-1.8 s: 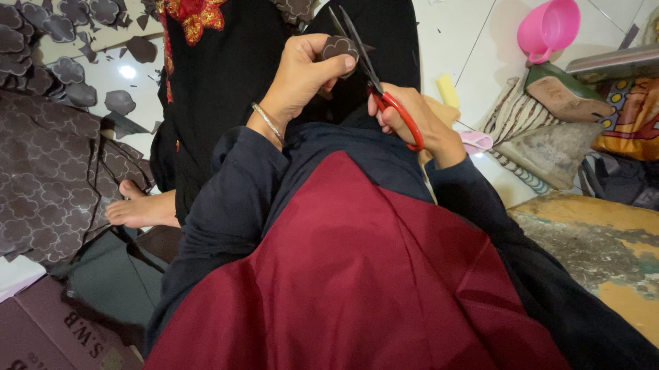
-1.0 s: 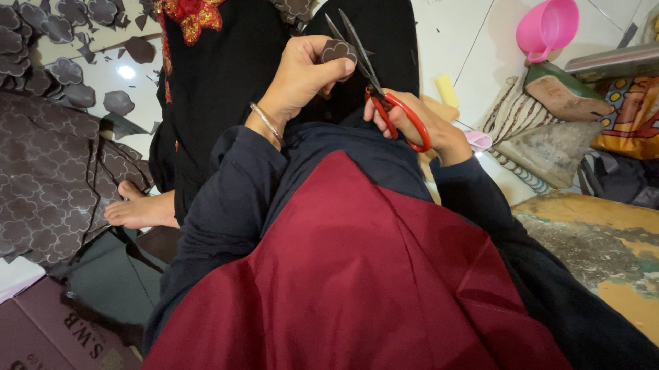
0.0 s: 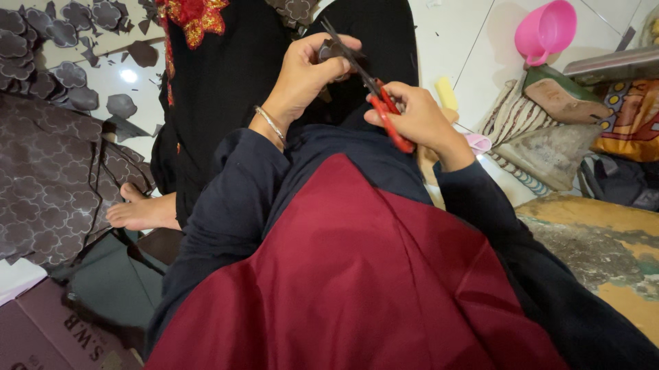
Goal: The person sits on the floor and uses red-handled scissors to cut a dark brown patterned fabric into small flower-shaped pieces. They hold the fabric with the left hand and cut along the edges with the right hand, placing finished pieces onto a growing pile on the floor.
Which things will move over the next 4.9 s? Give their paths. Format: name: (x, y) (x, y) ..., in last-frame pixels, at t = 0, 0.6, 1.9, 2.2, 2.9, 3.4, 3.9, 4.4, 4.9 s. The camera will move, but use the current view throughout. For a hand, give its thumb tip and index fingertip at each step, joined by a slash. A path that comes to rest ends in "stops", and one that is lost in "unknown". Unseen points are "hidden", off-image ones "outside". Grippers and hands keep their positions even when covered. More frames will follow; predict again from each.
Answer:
red-handled scissors: (375, 88) (369, 79) (373, 90) (370, 90) (371, 87) (373, 88) (379, 86) (383, 84) (389, 93)
left hand: (344, 65)/(353, 50) (347, 53)/(342, 51) (345, 52)/(341, 59) (345, 53)/(342, 56) (347, 54)/(343, 58) (347, 54)/(344, 58) (345, 47)/(340, 46) (342, 44)/(339, 48) (347, 55)/(342, 61)
right hand: (367, 121)/(374, 104) (363, 106)/(383, 76) (380, 114)/(375, 114) (376, 114)/(368, 113) (382, 114)/(371, 113) (382, 114)/(372, 114) (379, 106)/(381, 111) (390, 105)/(383, 112) (400, 117)/(388, 118)

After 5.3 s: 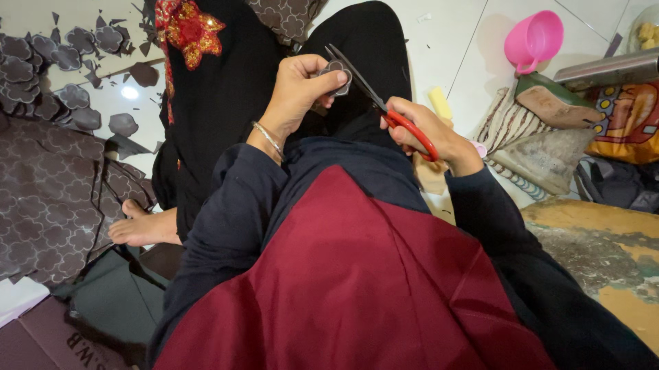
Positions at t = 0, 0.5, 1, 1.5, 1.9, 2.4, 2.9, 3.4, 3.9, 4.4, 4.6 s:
red-handled scissors: (383, 107) (385, 110) (385, 111) (382, 112) (383, 114) (406, 88) (376, 101) (370, 99) (364, 104) (359, 104) (357, 105)
brown fabric flower piece: (337, 77) (338, 81) (337, 82) (338, 86) (337, 87) (332, 73) (325, 61) (328, 65) (316, 67) (307, 68) (306, 69)
left hand: (344, 73)/(335, 81) (344, 76)/(335, 84) (343, 78)/(336, 85) (346, 82)/(341, 86) (346, 84)/(341, 87) (339, 68)/(337, 71) (325, 61)/(321, 43) (327, 61)/(326, 53) (317, 63)/(320, 48) (308, 64)/(309, 49) (307, 62)/(305, 51)
right hand: (393, 132)/(388, 130) (398, 138)/(395, 133) (397, 142)/(396, 134) (397, 139)/(391, 136) (397, 139)/(395, 136) (422, 107)/(400, 115) (377, 122)/(376, 125) (369, 121)/(370, 122) (361, 130)/(364, 127) (354, 132)/(362, 131) (351, 131)/(359, 130)

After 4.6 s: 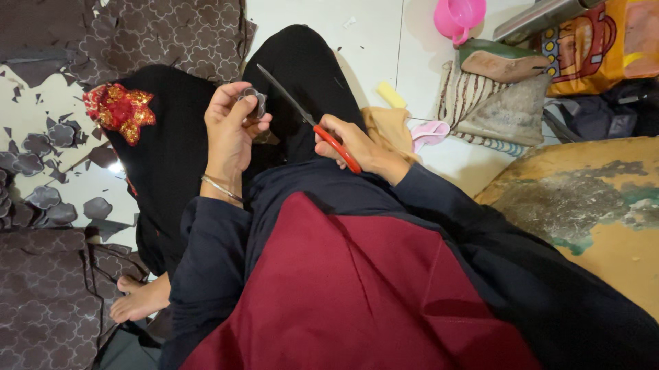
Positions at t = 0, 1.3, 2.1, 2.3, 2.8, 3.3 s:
red-handled scissors: (311, 121) (312, 114) (319, 115) (320, 116) (325, 115) (332, 105)
brown fabric flower piece: (252, 103) (263, 86) (268, 90) stops
left hand: (251, 97)/(246, 87) (272, 90)/(257, 72) (276, 95)/(266, 74) (276, 96)/(266, 76) (278, 98)/(271, 78) (270, 93)/(273, 73)
right hand: (312, 147)/(321, 143) (321, 134)/(323, 135) (337, 132)/(330, 138) (336, 132)/(332, 138) (343, 130)/(341, 138) (337, 132)/(345, 123)

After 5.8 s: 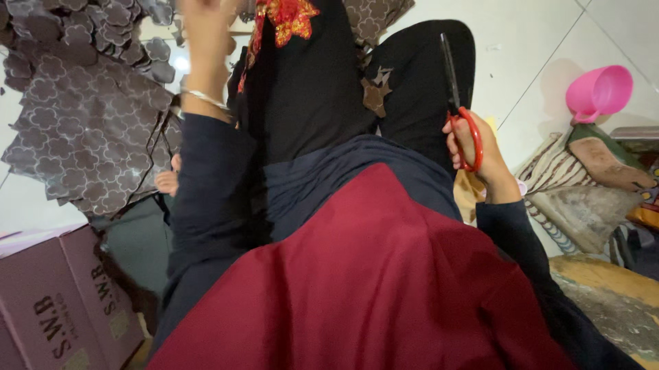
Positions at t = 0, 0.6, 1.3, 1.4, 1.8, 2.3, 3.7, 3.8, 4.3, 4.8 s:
red-handled scissors: (456, 106) (453, 108) (462, 103) (463, 104) (461, 105) (510, 104) (419, 97) (412, 96) stops
brown fabric flower piece with pointed edges: (374, 98) (397, 110) (420, 123) (424, 125) (425, 124) (414, 118) (383, 40) (386, 40) (387, 45) (392, 48)
left hand: outside (371, 85)/(370, 81) (416, 120)/(416, 108) (413, 113)/(415, 109) (414, 125)/(417, 123) (405, 119)/(406, 116) (385, 49)/(379, 39) (388, 51)/(381, 42) (392, 50)/(385, 42) (399, 56)/(393, 48)
right hand: (457, 115)/(448, 131) (453, 121)/(444, 134) (428, 131)/(439, 121) (429, 131)/(438, 123) (427, 133)/(437, 125) (495, 110)/(484, 114) (411, 126)/(406, 117) (405, 125)/(400, 115) (405, 130)/(398, 111) (415, 129)/(399, 114)

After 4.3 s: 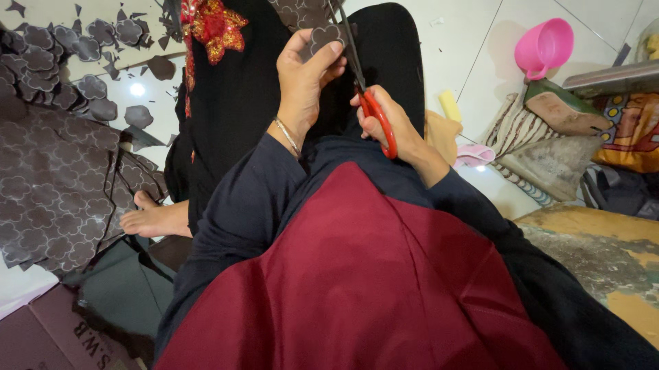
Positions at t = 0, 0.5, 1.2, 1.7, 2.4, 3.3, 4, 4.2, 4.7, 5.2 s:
red-handled scissors: (362, 85) (364, 85) (368, 86) (365, 87) (367, 88) (382, 88) (386, 95) stops
brown fabric flower piece with pointed edges: (326, 40) (332, 42) (333, 43) (332, 42) (333, 43) (332, 43) (345, 60) (343, 60) stops
left hand: (335, 43)/(327, 36) (342, 48)/(336, 41) (342, 50)/(337, 43) (344, 49)/(338, 43) (343, 51)/(339, 40) (335, 42)/(336, 43) (352, 60)/(352, 62) stops
right hand: (364, 121)/(355, 102) (372, 119)/(356, 105) (386, 118)/(364, 111) (377, 121)/(362, 112) (375, 119)/(364, 114) (389, 111)/(375, 112) (393, 124)/(388, 120) (397, 124)/(391, 122) (390, 124)/(390, 123) (384, 119)/(386, 122)

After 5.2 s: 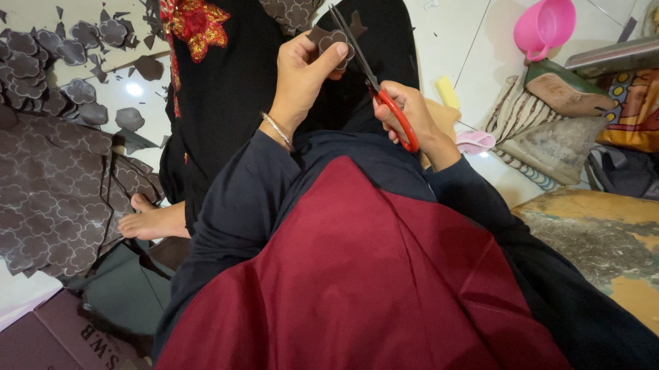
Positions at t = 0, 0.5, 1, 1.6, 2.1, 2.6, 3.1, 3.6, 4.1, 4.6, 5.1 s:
red-handled scissors: (375, 84) (377, 84) (377, 86) (376, 81) (376, 82) (377, 83) (379, 84) (384, 86) (394, 88) (382, 88) (385, 92)
brown fabric flower piece with pointed edges: (334, 45) (327, 38) (325, 31) (335, 41) (338, 44) (341, 44) (340, 47) (342, 49) (341, 50) (338, 57) (334, 55)
left hand: (342, 47)/(343, 49) (338, 42)/(334, 48) (332, 38)/(332, 36) (341, 47)/(341, 46) (344, 51)/(345, 47) (347, 53)/(344, 54) (346, 53)/(345, 52) (347, 56)/(345, 57) (344, 59)/(338, 62) (343, 53)/(339, 55) (340, 52)/(333, 56)
right hand: (379, 110)/(381, 112) (377, 105)/(382, 111) (378, 105)/(383, 112) (390, 108)/(373, 109) (391, 109)/(375, 110) (392, 111)/(378, 111) (392, 109)/(383, 115) (389, 106)/(388, 115) (401, 108)/(401, 118) (395, 112)/(386, 118) (393, 112)/(395, 121)

